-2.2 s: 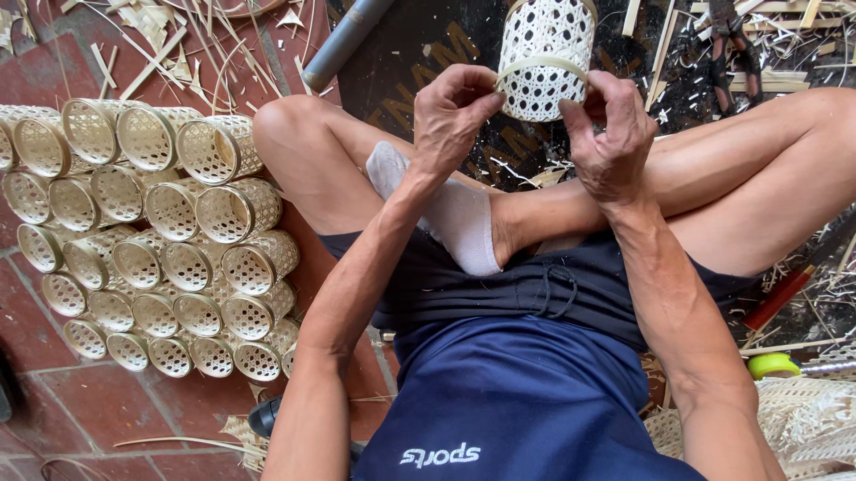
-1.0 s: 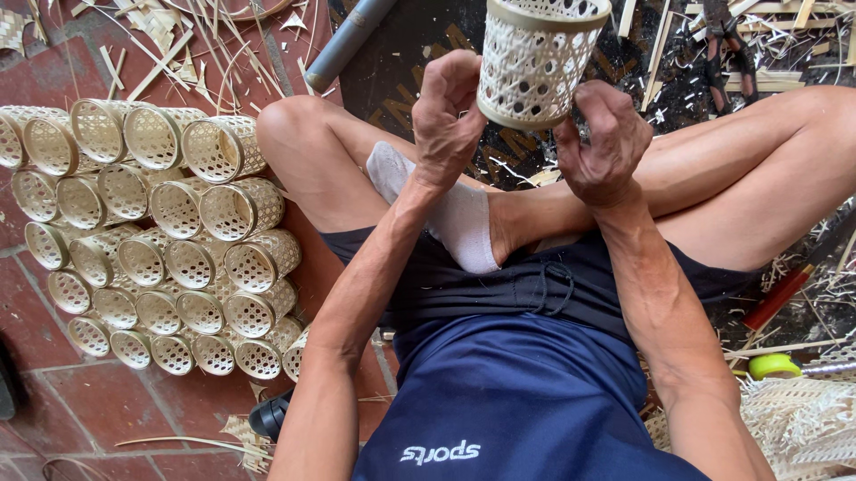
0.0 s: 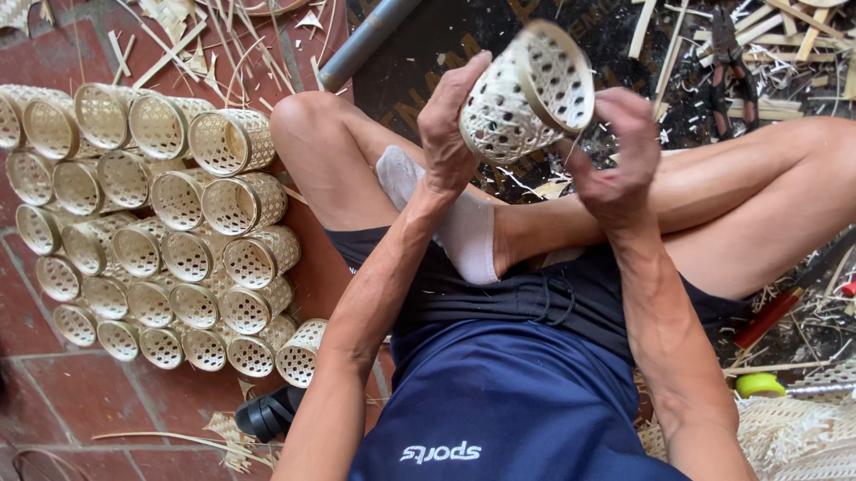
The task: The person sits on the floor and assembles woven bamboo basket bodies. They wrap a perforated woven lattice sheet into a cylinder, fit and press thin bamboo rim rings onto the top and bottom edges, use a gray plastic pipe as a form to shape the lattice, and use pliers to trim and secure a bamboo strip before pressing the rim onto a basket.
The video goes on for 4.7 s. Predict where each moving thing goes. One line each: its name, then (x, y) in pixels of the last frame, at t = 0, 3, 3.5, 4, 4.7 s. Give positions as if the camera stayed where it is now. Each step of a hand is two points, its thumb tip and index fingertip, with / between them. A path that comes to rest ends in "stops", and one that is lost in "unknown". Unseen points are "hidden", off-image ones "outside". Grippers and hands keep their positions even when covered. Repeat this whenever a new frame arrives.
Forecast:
woven bamboo basket body: (527, 94) hidden (520, 119) (520, 117) (539, 99)

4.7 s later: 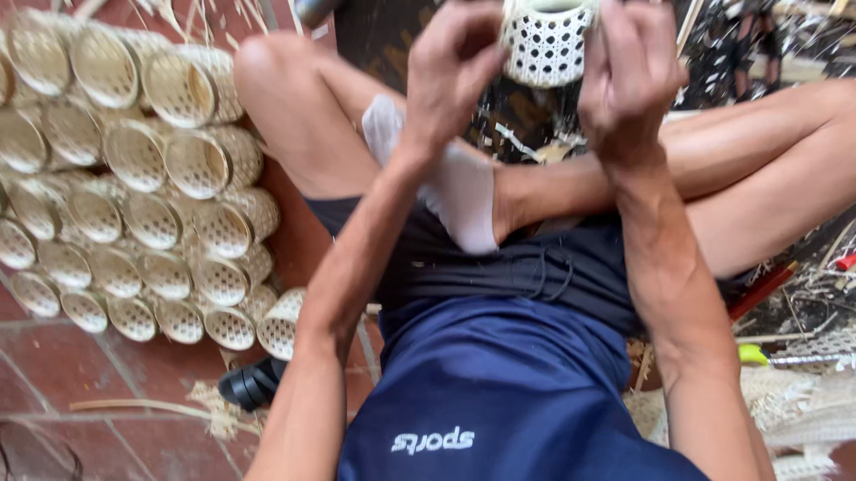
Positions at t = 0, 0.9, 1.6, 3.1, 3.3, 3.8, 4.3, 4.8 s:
woven bamboo basket body: (548, 40) (570, 4) outside outside stops
gray plastic pipe: (316, 9) (316, 9) (316, 9) outside outside outside (402, 111) (490, 140)
thin bamboo strip: hidden hidden hidden outside outside outside (612, 54) (657, 195)
left hand: (504, 45)/(496, 31) (495, 79)/(492, 58) (510, 15)/outside outside outside (455, 54)/(451, 22) (470, 155)/(460, 102) (471, 162)/(518, 181)
right hand: (594, 24)/(603, 28) (584, 81)/(609, 75) outside outside outside outside (631, 25)/(622, 35) (665, 181)/(669, 191)

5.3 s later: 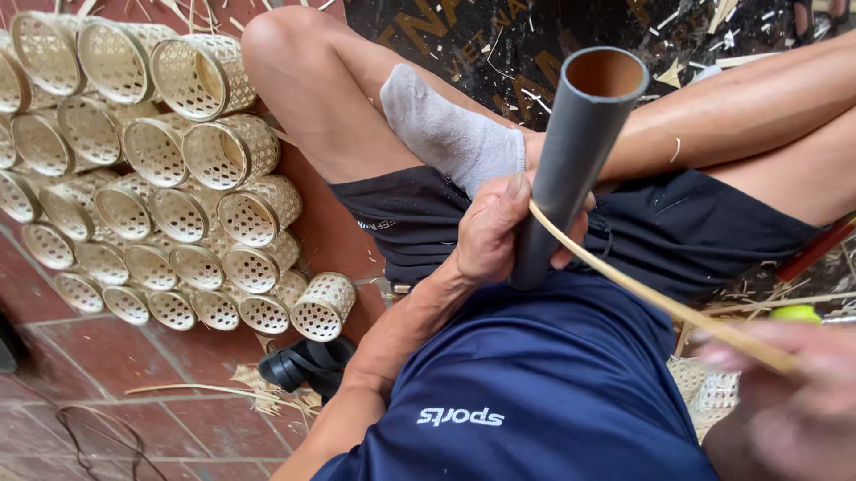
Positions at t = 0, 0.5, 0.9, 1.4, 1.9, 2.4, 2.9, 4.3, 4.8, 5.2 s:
gray plastic pipe: (570, 160) (591, 267) (612, 252) (627, 54) (667, 198) (642, 266) (614, 106) outside outside outside
thin bamboo strip: (649, 297) (576, 324) (529, 213) (630, 179) (613, 250) (602, 322) (608, 104) outside outside outside
left hand: (519, 180)/(584, 202) (518, 273)/(584, 303) (515, 250)/(575, 223) (562, 114)/(545, 18) (567, 198)/(618, 247) (593, 277)/(730, 263) (594, 136)/(632, 54) (520, 45)/outside outside outside
right hand: (794, 364)/(765, 337) (657, 117)/(623, 111) (502, 134)/(445, 145) (683, 290)/(712, 243) (817, 149)/(743, 153) (674, 194)/(629, 228) (681, 140)/(688, 140) (614, 102)/(618, 12) outside outside

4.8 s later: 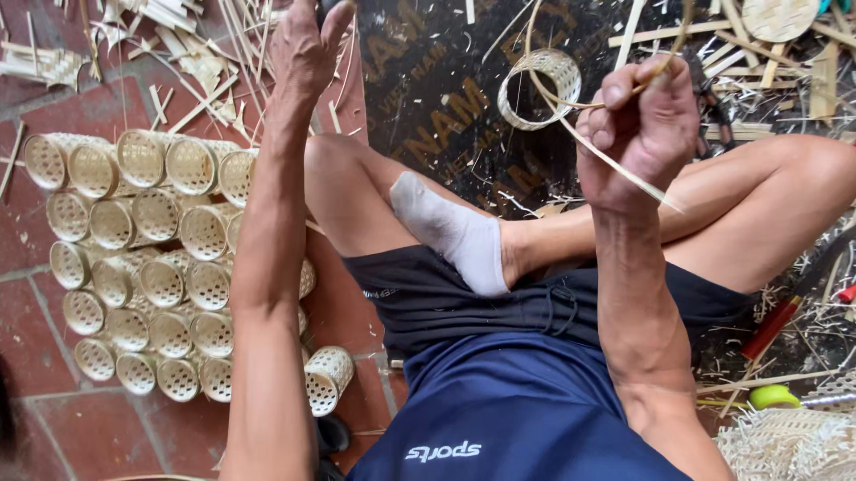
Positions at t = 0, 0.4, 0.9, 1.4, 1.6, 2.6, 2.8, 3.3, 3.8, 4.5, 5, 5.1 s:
gray plastic pipe: (325, 11) (334, 68) (347, 33) (315, 121) stops
thin bamboo strip: (629, 96) (620, 133) (648, 148) (722, 194) (564, 154) (432, 208) (414, 222) (420, 238) (425, 238) (446, 250) (428, 314) (420, 284)
dark metal pliers: (716, 110) (716, 110) (716, 110) (716, 110) (680, 126) (555, 183) (533, 193) (513, 277) (507, 286) (513, 304) (532, 323) (536, 275)
left hand: (348, 6)/outside (429, 58)/(457, 81) (395, 83)/(381, 52) (348, 114)/(369, 114) (397, 151)/(387, 108) (420, 230)/(427, 220) (429, 248)/(436, 242) (463, 268)/(463, 263) (466, 274)/(459, 274) (478, 298)/(464, 296) (414, 218)/(440, 220) (378, 208)/(403, 209)
right hand: (670, 70)/(640, 76) (684, 93)/(645, 122) (744, 110)/(702, 114) (841, 159)/(808, 163) (563, 224)/(572, 204) (452, 274)/(439, 270) (529, 224)/(524, 206) (532, 300)/(532, 294) (529, 308)/(526, 301) (540, 341)/(529, 333) (556, 324)/(550, 314) (568, 293)/(558, 277)

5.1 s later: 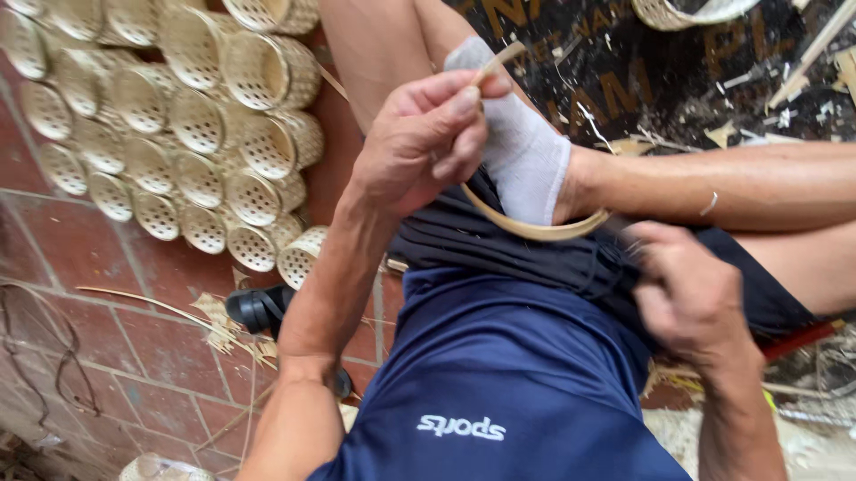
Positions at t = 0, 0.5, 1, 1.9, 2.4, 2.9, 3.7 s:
thin bamboo strip: (488, 214) (530, 131) (535, 146) (547, 130) (552, 109) (604, 127) (817, 149)
dark metal pliers: (625, 240) (618, 215) (597, 230) (606, 237) outside outside outside
left hand: (466, 90)/(499, 102) (573, 190)/(586, 183) (571, 206)/(570, 203) (582, 216)/(570, 207) (520, 138)/(540, 121) (471, 91)/(497, 91) outside
right hand: (648, 270)/(650, 251) (622, 259)/(625, 220) (604, 283)/(613, 278) (602, 280)/(618, 276) (845, 149)/(855, 121) outside/(852, 55) outside

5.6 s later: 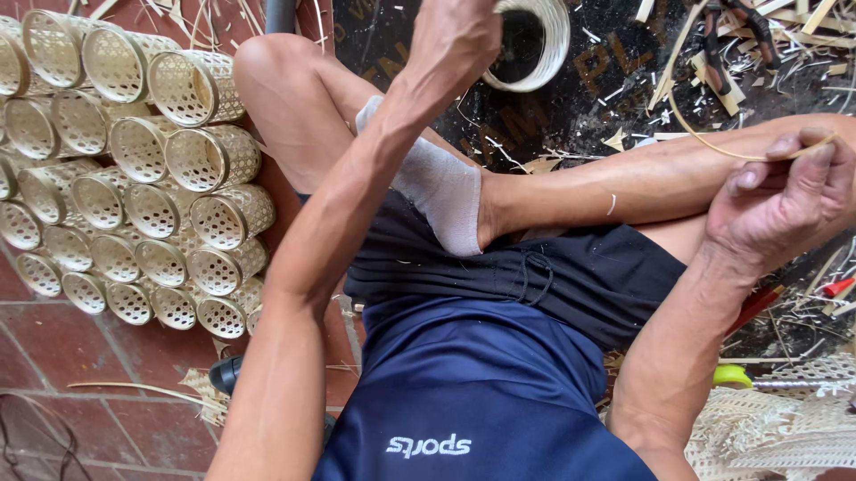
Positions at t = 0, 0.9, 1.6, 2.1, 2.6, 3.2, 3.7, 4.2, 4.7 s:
woven bamboo basket body: (526, 43) (539, 73) (550, 65) (549, 58) (543, 61) (541, 68) (532, 56) (530, 62) (528, 78)
thin bamboo strip: (695, 136) (613, 134) (549, 35) (546, 27) (542, 29) (559, 48) (528, 30) (505, 45) hidden
left hand: (492, 1)/outside (490, 83)/(483, 27) (511, 136)/(535, 118) (517, 129)/(538, 110) (509, 125)/(523, 111) (515, 117)/(510, 117) (506, 120)/(506, 112) (501, 120)/(507, 113) (503, 123)/(514, 114)
right hand: (829, 153)/(803, 153) (728, 191)/(709, 171) (577, 128)/(572, 115) (570, 124)/(568, 109) (567, 125)/(571, 117) (566, 124)/(568, 117) (537, 109)/(546, 109) (540, 112)/(547, 114) (548, 115)/(555, 115)

